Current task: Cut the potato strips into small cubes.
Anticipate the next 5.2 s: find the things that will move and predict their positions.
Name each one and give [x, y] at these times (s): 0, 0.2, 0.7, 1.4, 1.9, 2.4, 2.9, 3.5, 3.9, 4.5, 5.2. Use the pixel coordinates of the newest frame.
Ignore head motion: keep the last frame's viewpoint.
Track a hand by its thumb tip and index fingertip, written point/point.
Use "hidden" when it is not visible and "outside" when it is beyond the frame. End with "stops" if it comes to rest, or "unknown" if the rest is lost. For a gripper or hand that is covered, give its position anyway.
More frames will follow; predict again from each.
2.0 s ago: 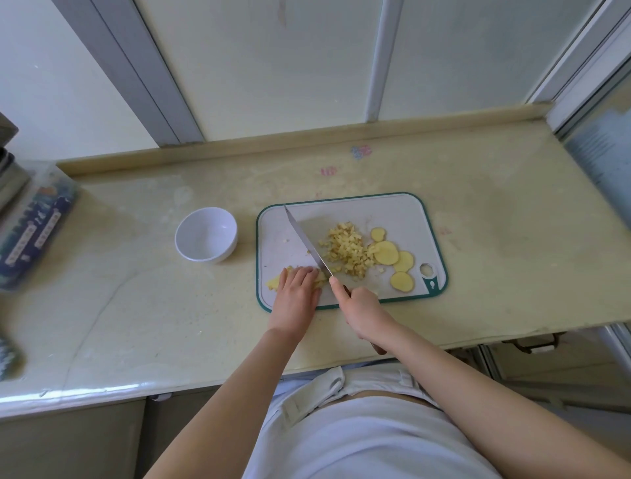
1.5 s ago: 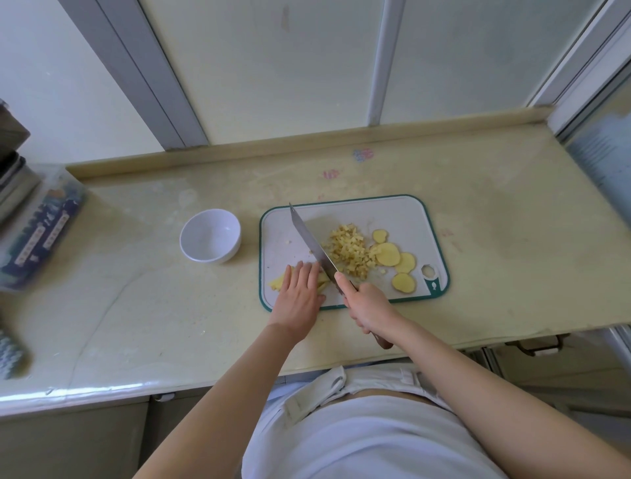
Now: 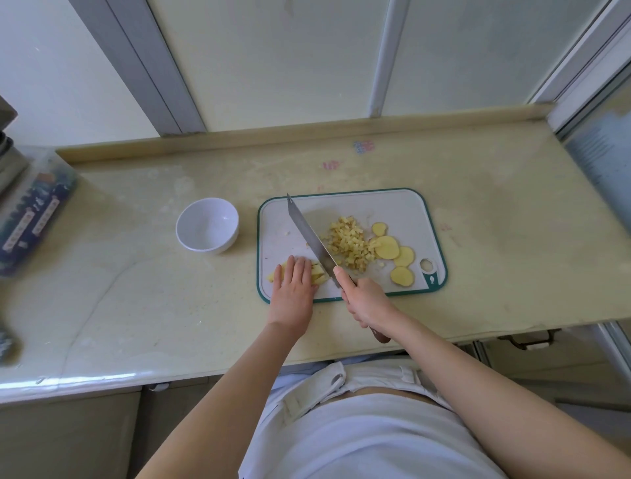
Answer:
left hand: [313, 278]/[305, 252] [314, 278]/[305, 252] [313, 278]/[302, 254] [308, 279]/[301, 252] [311, 280]/[301, 254] [317, 285]/[295, 247] [313, 279]/[294, 250] [321, 279]/[302, 249] [310, 270]/[306, 258] [310, 273]/[309, 265] [305, 272]/[304, 262]
right hand: [334, 265]/[349, 297] [334, 263]/[351, 295] [333, 272]/[351, 305] [323, 274]/[341, 310] [340, 263]/[355, 294] [337, 264]/[353, 294] [333, 270]/[350, 302] [336, 265]/[354, 298] [334, 270]/[351, 304] [328, 273]/[346, 308] [332, 263]/[348, 298]

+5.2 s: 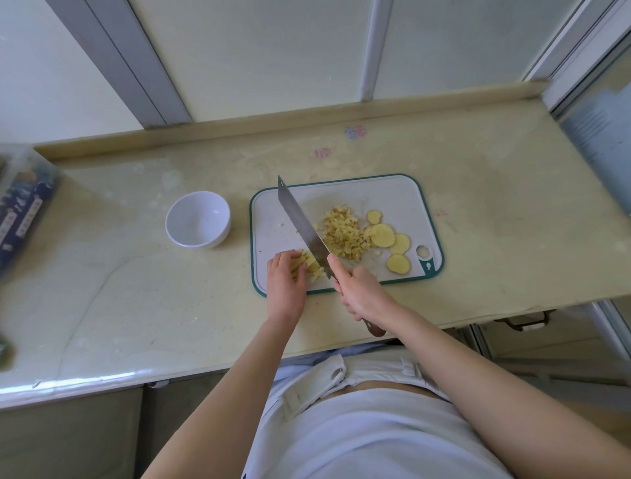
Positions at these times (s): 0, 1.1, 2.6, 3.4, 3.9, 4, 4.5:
left hand: [301, 263]/[299, 254] [297, 268]/[300, 257] [300, 263]/[298, 252] [299, 263]/[299, 255] [299, 262]/[298, 253] [300, 262]/[299, 252] [320, 274]/[300, 243]
right hand: [327, 253]/[345, 288] [324, 255]/[332, 293] [327, 260]/[348, 292] [318, 267]/[337, 299] [336, 248]/[353, 279] [337, 246]/[353, 278] [337, 254]/[354, 285]

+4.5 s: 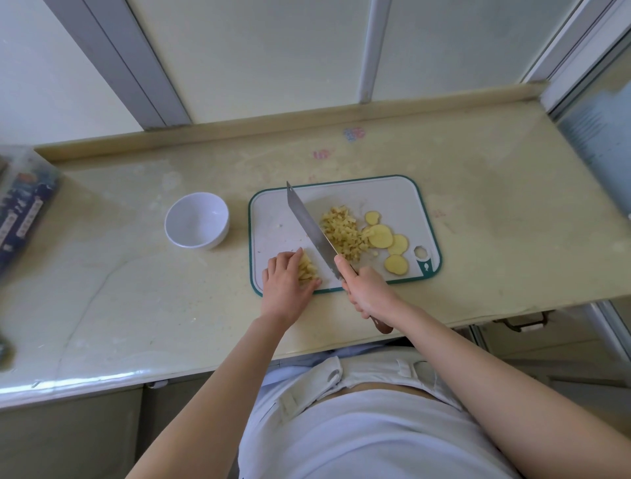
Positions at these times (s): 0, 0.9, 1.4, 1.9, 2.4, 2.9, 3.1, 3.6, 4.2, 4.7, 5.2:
kitchen knife with brown handle: [323, 245] [308, 253] [302, 253] [308, 249] [310, 241] [306, 249] [307, 253] [302, 254] [300, 252] [315, 244] [309, 244]
left hand: [318, 275]/[298, 244] [293, 265]/[293, 261] [293, 267]/[294, 263] [293, 268]/[295, 264] [299, 266]/[296, 254] [293, 264]/[292, 258] [291, 264]/[292, 260] [288, 265]/[291, 260] [290, 267]/[291, 263] [291, 267]/[291, 261] [297, 265]/[290, 250]
right hand: [335, 255]/[351, 285] [319, 262]/[341, 294] [314, 265]/[331, 297] [323, 256]/[343, 286] [321, 252]/[339, 284] [318, 259]/[337, 291] [318, 264]/[340, 295] [313, 266]/[332, 296] [311, 268]/[325, 292] [327, 251]/[345, 280] [322, 254]/[342, 283]

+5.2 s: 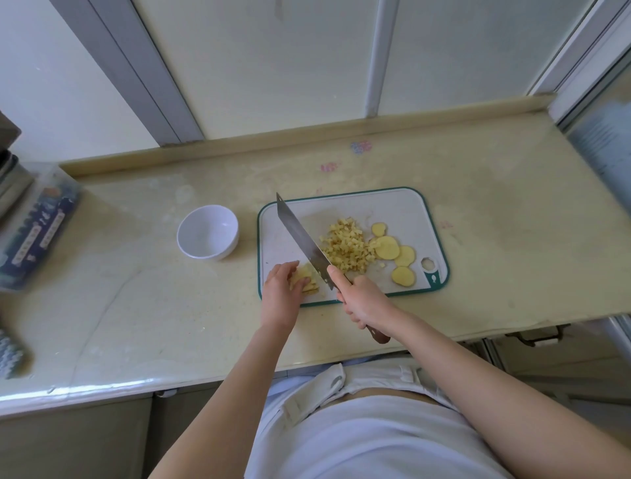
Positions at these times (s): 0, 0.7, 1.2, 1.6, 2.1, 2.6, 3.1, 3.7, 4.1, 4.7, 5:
kitchen knife with brown handle: [315, 256] [314, 266] [310, 267] [313, 266] [328, 257] [323, 263] [324, 264] [324, 264] [324, 264] [321, 260] [322, 266]
left hand: [304, 276]/[297, 262] [295, 276]/[295, 271] [294, 276]/[296, 274] [295, 277]/[296, 274] [298, 277]/[295, 272] [302, 289]/[294, 271] [300, 291]/[302, 266] [307, 279]/[314, 259] [323, 289]/[304, 257] [310, 276]/[307, 269] [311, 275]/[306, 271]
right hand: [328, 266]/[348, 294] [325, 274]/[345, 307] [321, 277]/[340, 312] [327, 274]/[345, 306] [340, 265]/[357, 295] [335, 272]/[354, 301] [335, 275]/[356, 304] [335, 274]/[356, 304] [336, 275]/[356, 304] [333, 271]/[353, 302] [334, 272]/[355, 306]

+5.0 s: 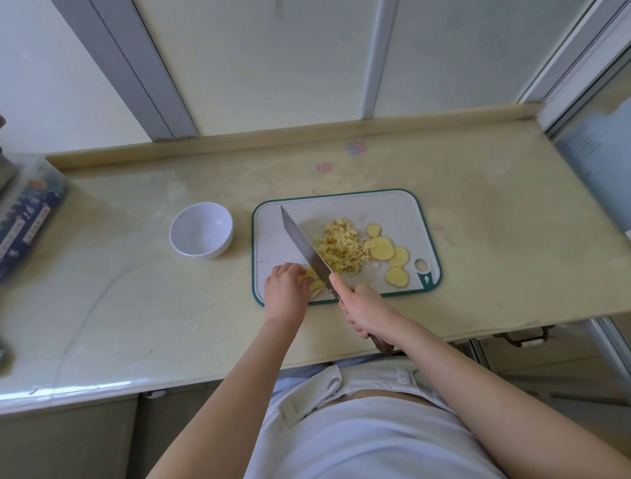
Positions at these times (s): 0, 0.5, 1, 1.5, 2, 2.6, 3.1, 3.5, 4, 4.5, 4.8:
left hand: [306, 275]/[301, 270] [306, 275]/[301, 269] [307, 276]/[302, 269] [299, 274]/[301, 271] [298, 280]/[302, 283] [297, 283]/[301, 285] [292, 274]/[290, 262] [299, 275]/[297, 269] [299, 273]/[299, 274] stops

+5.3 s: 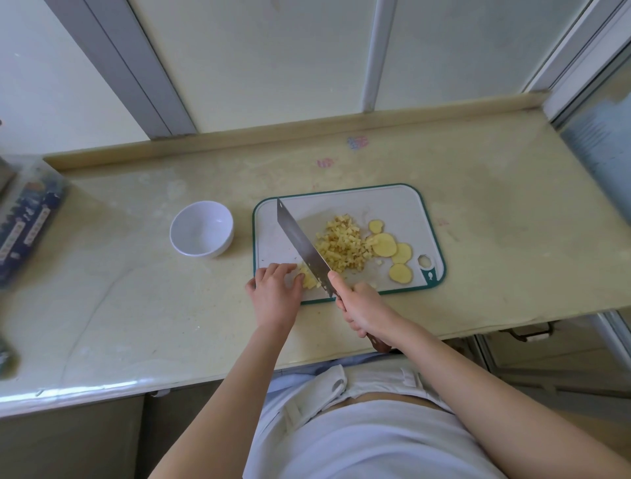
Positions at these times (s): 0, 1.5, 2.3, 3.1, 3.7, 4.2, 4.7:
kitchen knife with brown handle: [314, 262] [312, 262] [310, 266] [302, 269] [308, 267] [305, 267] [301, 269]
right hand: [327, 271]/[347, 303] [327, 270]/[346, 300] [324, 276]/[346, 306] [316, 281]/[335, 309] [321, 277]/[341, 308] [319, 277]/[339, 312] [314, 277]/[335, 311]

